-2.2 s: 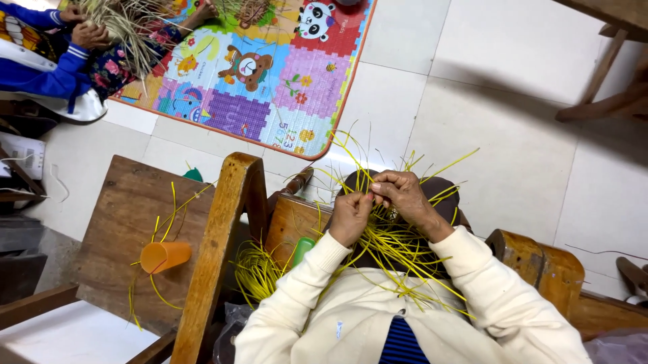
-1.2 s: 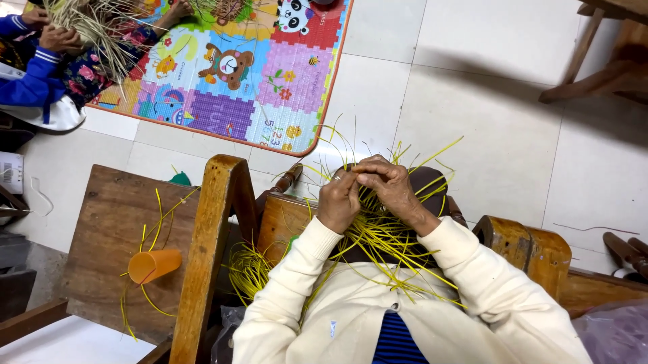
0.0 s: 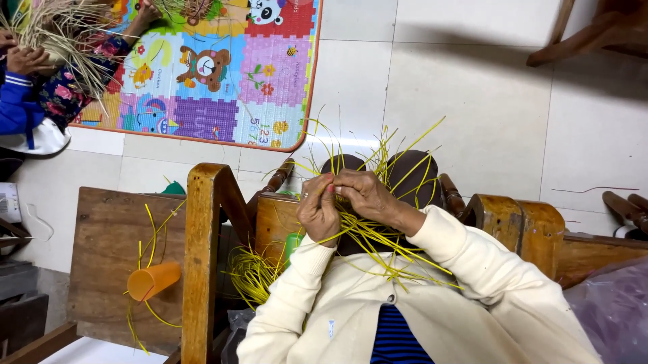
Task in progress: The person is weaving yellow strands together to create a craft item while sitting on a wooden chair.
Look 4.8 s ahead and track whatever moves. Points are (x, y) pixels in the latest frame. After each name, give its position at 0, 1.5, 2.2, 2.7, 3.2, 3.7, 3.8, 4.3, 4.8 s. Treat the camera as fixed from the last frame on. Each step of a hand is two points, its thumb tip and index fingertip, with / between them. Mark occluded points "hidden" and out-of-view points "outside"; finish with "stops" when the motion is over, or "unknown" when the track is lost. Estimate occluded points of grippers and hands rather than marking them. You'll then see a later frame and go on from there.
yellow woven craft piece: (354, 214) (330, 215) (331, 220) (317, 233) (327, 224) (323, 212) (326, 215) (332, 210) (335, 210)
left hand: (330, 185)/(333, 179) (322, 178)/(325, 174) (333, 182)/(337, 184) (269, 193)/(274, 186) (330, 184)/(333, 181) (319, 178)/(318, 180) (294, 173)/(292, 177) (320, 189)/(316, 190) (334, 201)/(337, 203)
right hand: (337, 184)/(322, 185) (351, 167)/(341, 155) (360, 151)/(357, 152) (399, 115)/(400, 113) (332, 189)/(326, 180) (343, 180)/(337, 182) (342, 178)/(342, 179) (343, 195)/(340, 201) (343, 194)/(340, 197)

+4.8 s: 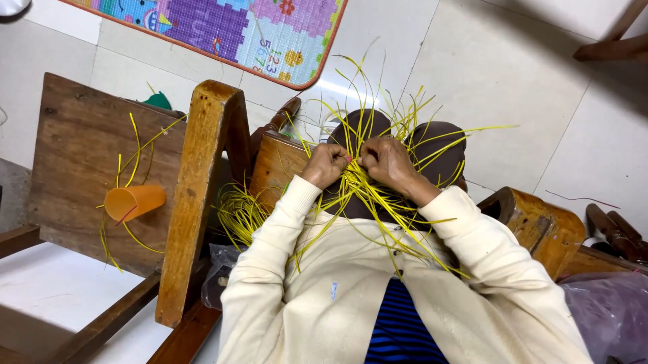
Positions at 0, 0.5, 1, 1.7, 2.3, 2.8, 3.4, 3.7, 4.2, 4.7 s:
left hand: (348, 159)/(351, 161) (346, 159)/(347, 164) (351, 163)/(352, 167) (354, 162)/(353, 169) (354, 158)/(357, 164) (354, 162)/(354, 167) (349, 161)/(350, 169) (349, 171)/(348, 176) (346, 164)/(349, 167) (342, 170)/(350, 168)
right hand: (366, 155)/(361, 158) (353, 167)/(348, 160) (361, 157)/(359, 155) (358, 172)/(354, 174) (366, 162)/(361, 158) (368, 161)/(369, 157) (369, 178)/(372, 186) (369, 187)/(370, 194) (361, 163)/(360, 162) (358, 169)/(354, 164)

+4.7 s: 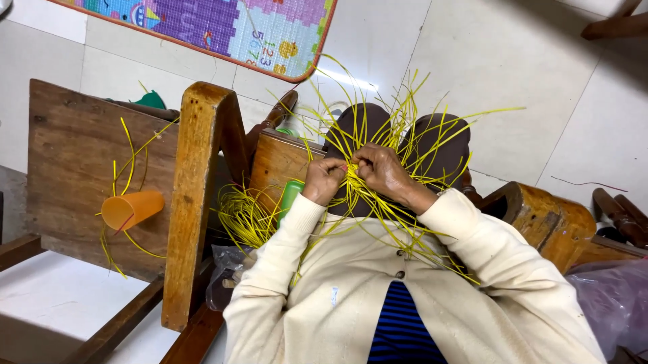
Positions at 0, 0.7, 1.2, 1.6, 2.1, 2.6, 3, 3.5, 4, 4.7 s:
left hand: (342, 169)/(350, 165) (344, 164)/(350, 163) (352, 165)/(351, 168) (343, 174)/(348, 173) (342, 176)/(348, 178) (341, 178)/(345, 180) (352, 163)/(350, 169) (350, 165)/(350, 172) (328, 147)/(333, 151) (267, 209)/(272, 209)
right hand: (358, 167)/(354, 163) (357, 170)/(354, 172) (357, 157)/(353, 154) (349, 163)/(344, 160) (352, 162)/(347, 166) (352, 171)/(347, 169) (351, 184)/(370, 188) (356, 194)/(367, 194) (349, 192)/(367, 193) (358, 177)/(376, 175)

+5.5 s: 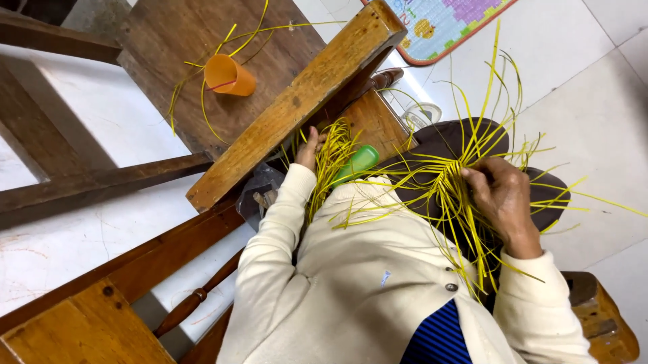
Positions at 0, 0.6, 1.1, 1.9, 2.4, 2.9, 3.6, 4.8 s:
bundle of loose yellow strands: (330, 157) (348, 159) (349, 160) (344, 163) (344, 164) (345, 164) (343, 160) (329, 156)
left hand: (311, 129)/(327, 136) (357, 166)/(356, 155) (355, 161)/(357, 156) (353, 158)/(355, 157) (352, 159)/(354, 158) (351, 159)/(353, 157) (353, 166)/(351, 160) (332, 152)/(330, 154)
right hand: (466, 170)/(471, 175) (365, 169)/(357, 146) (362, 171)/(364, 161) (356, 168)/(355, 165) (357, 168)/(354, 166) (361, 159)/(363, 158) (356, 160)/(354, 156) outside

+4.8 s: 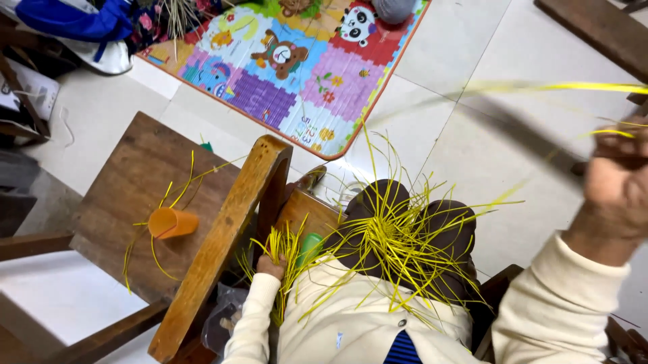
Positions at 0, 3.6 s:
bundle of loose yellow strands: (285, 259) (264, 277)
left hand: (283, 254)/(283, 256) (198, 197)/(202, 197)

